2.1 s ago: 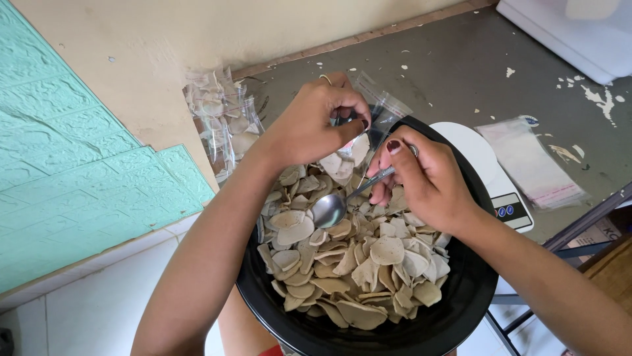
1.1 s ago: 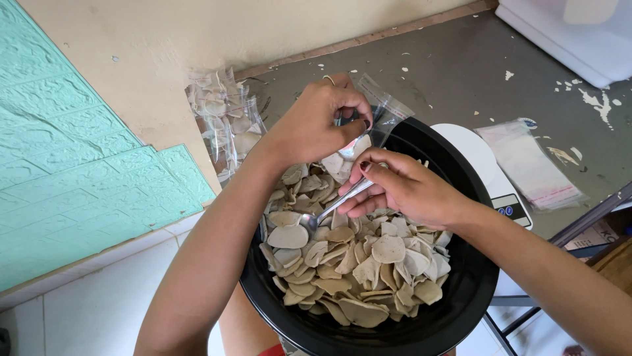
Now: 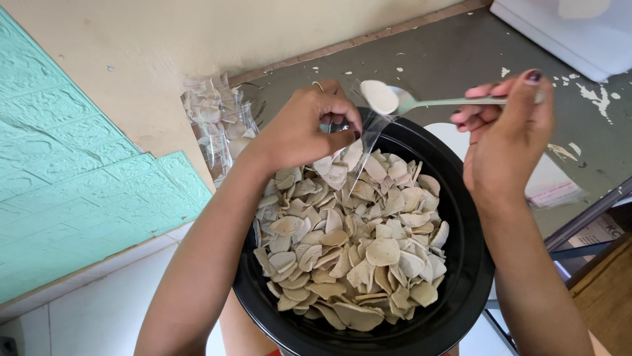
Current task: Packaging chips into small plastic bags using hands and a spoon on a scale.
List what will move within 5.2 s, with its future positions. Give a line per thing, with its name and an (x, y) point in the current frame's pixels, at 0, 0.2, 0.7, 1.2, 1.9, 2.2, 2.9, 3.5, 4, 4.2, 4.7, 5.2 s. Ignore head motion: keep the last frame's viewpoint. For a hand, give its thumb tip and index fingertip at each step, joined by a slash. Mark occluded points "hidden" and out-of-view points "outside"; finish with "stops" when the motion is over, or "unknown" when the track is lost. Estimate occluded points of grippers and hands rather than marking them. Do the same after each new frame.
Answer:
metal spoon: (434, 103) (423, 108) (407, 161) (370, 177) (369, 193) (370, 196) (376, 186) (441, 131) (430, 110) (430, 111) (414, 116) (408, 119)
small tan chip: (335, 238) (335, 238) (335, 238) (335, 238) (339, 237) (340, 236) (335, 228) (384, 148) (375, 106) (370, 111) hidden hidden
right hand: (530, 79)/(500, 89) (503, 86)/(476, 98) (489, 96)/(462, 115) (404, 134)/(394, 145) (396, 137)/(387, 159) (391, 143)/(386, 165) (406, 124)/(398, 148) (520, 77)/(496, 102) (519, 72)/(489, 95) (510, 73)/(477, 92) (490, 79)/(455, 98) (476, 85)/(439, 106)

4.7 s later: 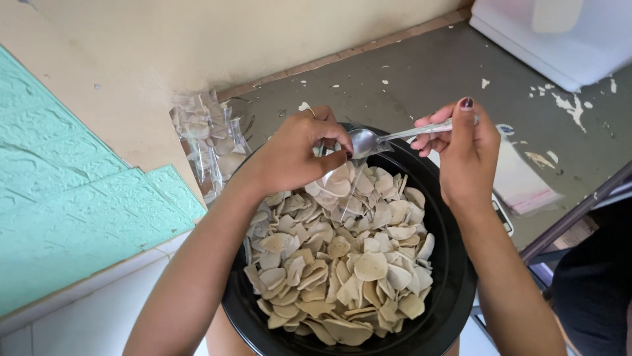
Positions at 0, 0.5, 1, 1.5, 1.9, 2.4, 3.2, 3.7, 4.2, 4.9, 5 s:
metal spoon: (400, 135) (394, 140) (402, 134) (427, 155) (401, 185) (375, 198) (348, 196) (348, 205) (346, 216) (350, 203) (357, 193)
small clear plastic bag of chips: (342, 176) (336, 175) (340, 175) (344, 177) (342, 174) (341, 170) (336, 169) stops
left hand: (349, 156)/(353, 154) (348, 157)/(354, 153) (349, 157)/(356, 153) (350, 159)/(358, 154) (350, 159)/(351, 153) (347, 155)/(350, 150) (346, 145)/(348, 141) stops
right hand: (469, 103)/(438, 119) (456, 109)/(423, 128) (479, 108)/(440, 125) (526, 119)/(478, 128) (449, 117)/(421, 144) (400, 137)/(389, 162) (383, 151)/(368, 167) (374, 163)/(366, 174) (372, 175)/(361, 186) (386, 158)/(373, 166) (396, 149)/(382, 153)

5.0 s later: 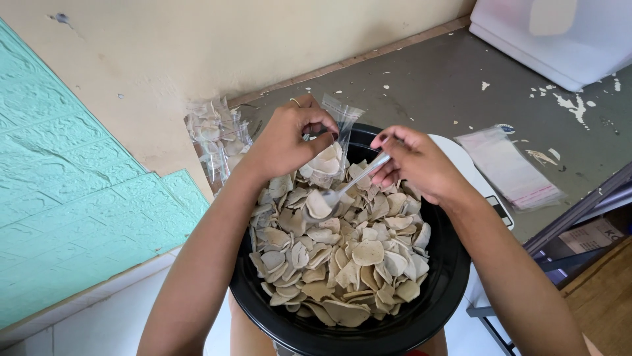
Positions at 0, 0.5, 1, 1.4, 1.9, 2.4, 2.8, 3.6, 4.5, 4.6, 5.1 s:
metal spoon: (351, 184) (380, 151) (399, 130) (400, 122) (408, 105) (366, 170) (348, 202) (358, 200) (356, 204) (362, 202) (401, 131)
left hand: (334, 136)/(336, 132) (332, 138)/(334, 134) (337, 146)/(338, 142) (340, 150)/(346, 147) (338, 146)/(346, 143) (333, 144)/(337, 139) (334, 142)/(337, 138) (333, 142)/(335, 137) (333, 144)/(336, 139) (333, 143)/(336, 138) (332, 143)/(341, 141)
right hand: (385, 140)/(374, 145) (435, 107)/(422, 117) (469, 103)/(457, 112) (475, 100)/(453, 109) (494, 100)/(457, 102) (407, 116)/(388, 139) (371, 151)/(359, 177) (383, 145)/(375, 165) (379, 144)/(372, 168) (384, 139)/(377, 162) (485, 97)/(454, 115)

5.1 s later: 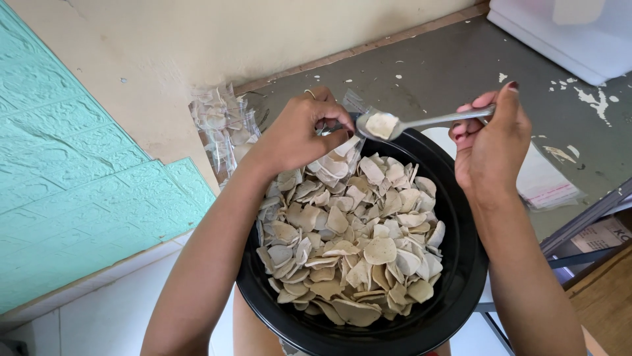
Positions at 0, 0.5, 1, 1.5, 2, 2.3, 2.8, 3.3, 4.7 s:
metal spoon: (420, 123) (409, 105) (429, 106) (407, 163) (403, 173) (401, 174) (406, 170) (409, 168) (408, 179)
small clear plastic bag of chips: (340, 151) (346, 158) (352, 159) (350, 153) (353, 149) (355, 154) (362, 158) (361, 162) (367, 154)
left hand: (347, 134)/(356, 132) (354, 141)/(361, 139) (358, 145)/(366, 142) (356, 139)/(361, 136) (359, 138)/(365, 136) (361, 142)/(367, 138) (363, 149)/(371, 149) (366, 153)/(374, 153) (366, 148)/(377, 144)
right hand: (513, 88)/(478, 107) (494, 90)/(453, 102) (517, 91)/(470, 104) (486, 92)/(445, 125) (460, 103)/(428, 137) (463, 103)/(429, 136) (468, 99)/(436, 134) (470, 97)/(438, 133) (458, 107)/(431, 141)

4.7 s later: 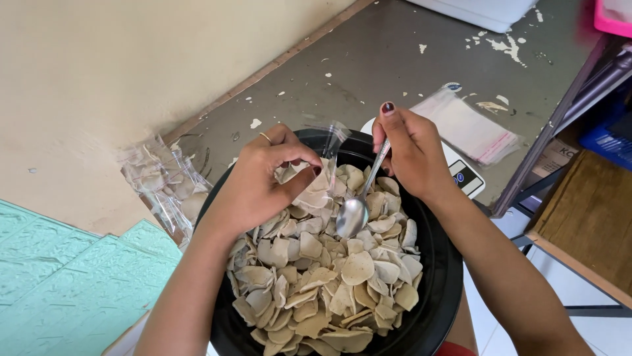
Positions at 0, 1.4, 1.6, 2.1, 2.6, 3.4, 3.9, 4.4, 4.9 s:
metal spoon: (365, 189) (369, 213) (376, 214) (369, 224) (364, 228) (381, 128) (364, 129) (369, 168) (361, 189)
round speckled chip: (357, 268) (368, 273) (370, 277) (368, 287) (366, 292) (324, 143) hidden hidden hidden
right hand: (389, 105)/(375, 144) (367, 141)/(363, 163) (372, 139)/(368, 159) (359, 152)/(357, 172) (357, 159)/(352, 175) (455, 86)/(436, 96) (434, 89)/(405, 110) (415, 93)/(394, 117) (387, 112)/(377, 145)

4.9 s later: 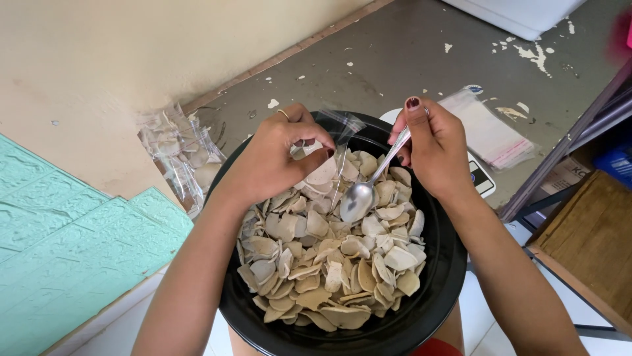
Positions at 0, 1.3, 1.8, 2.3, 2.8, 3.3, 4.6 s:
metal spoon: (376, 174) (367, 206) (366, 207) (367, 208) (339, 173) (377, 128) (355, 145)
small clear plastic bag of chips: (325, 166) (320, 168) (320, 174) (318, 176) (312, 146) stops
left hand: (325, 154)/(337, 149) (321, 156)/(328, 153) (322, 163)/(329, 160) (322, 165)/(329, 162) (324, 127)/(329, 124) (318, 142)/(324, 142) (316, 136)/(321, 132)
right hand: (412, 100)/(396, 133) (377, 133)/(370, 158) (379, 134)/(372, 160) (377, 137)/(370, 163) (337, 96)/(335, 124) (424, 37)/(403, 68) (385, 67)/(373, 96)

